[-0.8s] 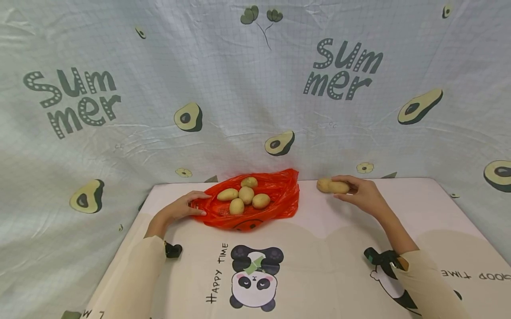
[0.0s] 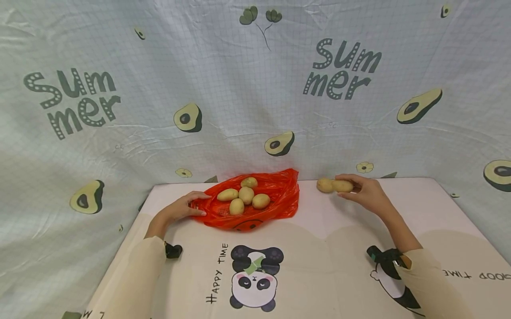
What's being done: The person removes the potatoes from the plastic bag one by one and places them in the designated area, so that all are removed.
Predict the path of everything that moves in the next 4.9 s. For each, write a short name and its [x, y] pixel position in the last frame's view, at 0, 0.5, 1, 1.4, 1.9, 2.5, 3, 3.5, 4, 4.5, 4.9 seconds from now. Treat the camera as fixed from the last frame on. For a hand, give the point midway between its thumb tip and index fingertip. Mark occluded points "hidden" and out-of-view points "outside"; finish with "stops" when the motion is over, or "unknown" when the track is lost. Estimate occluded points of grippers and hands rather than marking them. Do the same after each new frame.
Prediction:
right hand: [333, 187] [335, 185] [337, 186] [337, 184] [342, 184] [344, 185] [343, 186] stops

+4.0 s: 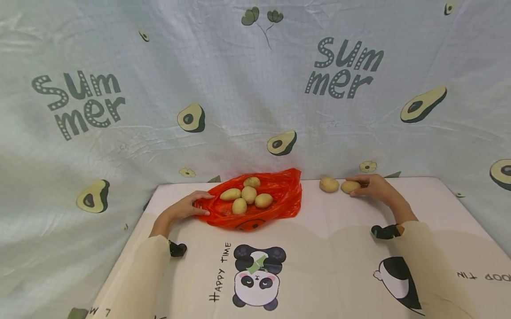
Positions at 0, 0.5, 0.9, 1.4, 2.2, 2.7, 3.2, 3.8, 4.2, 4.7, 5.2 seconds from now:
plump yellow potato: [240, 206] [240, 206] [240, 206] [240, 206] [240, 206] [240, 206] [240, 206] [240, 206] [240, 208] [243, 207] [258, 197]
right hand: [345, 187] [342, 186] [342, 186] [342, 187] [297, 184] [271, 193] [250, 197] [231, 200] [233, 211] [236, 210] [251, 199]

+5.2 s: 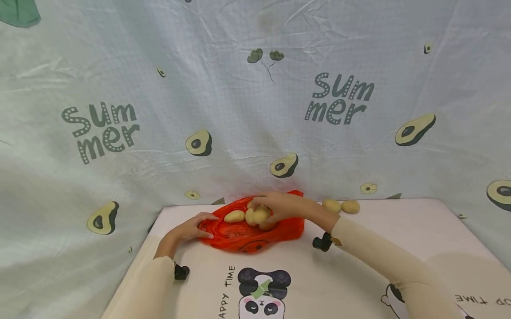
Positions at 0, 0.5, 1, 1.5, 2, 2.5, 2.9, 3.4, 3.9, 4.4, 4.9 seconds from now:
plump yellow potato: [261, 216] [283, 209] [295, 207] [306, 205] [315, 207] [324, 207] [330, 208] [335, 207] [341, 207] [349, 201] [356, 200]
right hand: [255, 218] [276, 213] [288, 210] [299, 208] [308, 210] [317, 210] [324, 209] [329, 210] [335, 209] [342, 203] [349, 201]

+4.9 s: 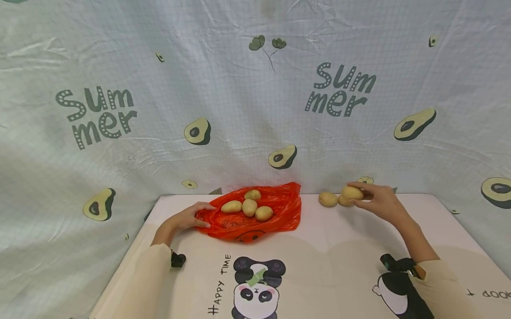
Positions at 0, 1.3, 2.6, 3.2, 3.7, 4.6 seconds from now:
plump yellow potato: [353, 193] [368, 196] stops
right hand: [346, 195] [361, 196] stops

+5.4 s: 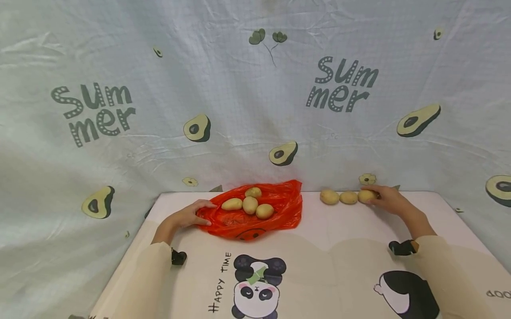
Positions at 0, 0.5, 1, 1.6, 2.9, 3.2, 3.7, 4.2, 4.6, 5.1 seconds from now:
right hand: [361, 195] [363, 196] [362, 197] [361, 197] [361, 197] [360, 197] [358, 194] [339, 195] [325, 199] [309, 202]

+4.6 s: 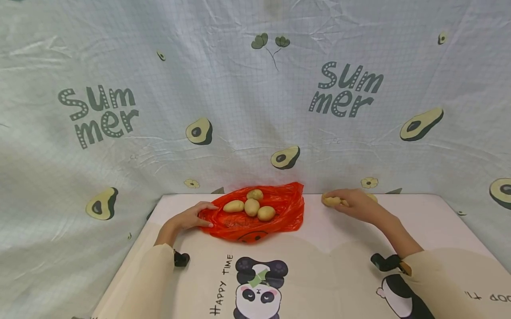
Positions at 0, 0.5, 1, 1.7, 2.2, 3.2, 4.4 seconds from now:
right hand: [326, 203] [310, 206] [297, 208] [275, 203] [263, 200] [259, 213] [258, 209]

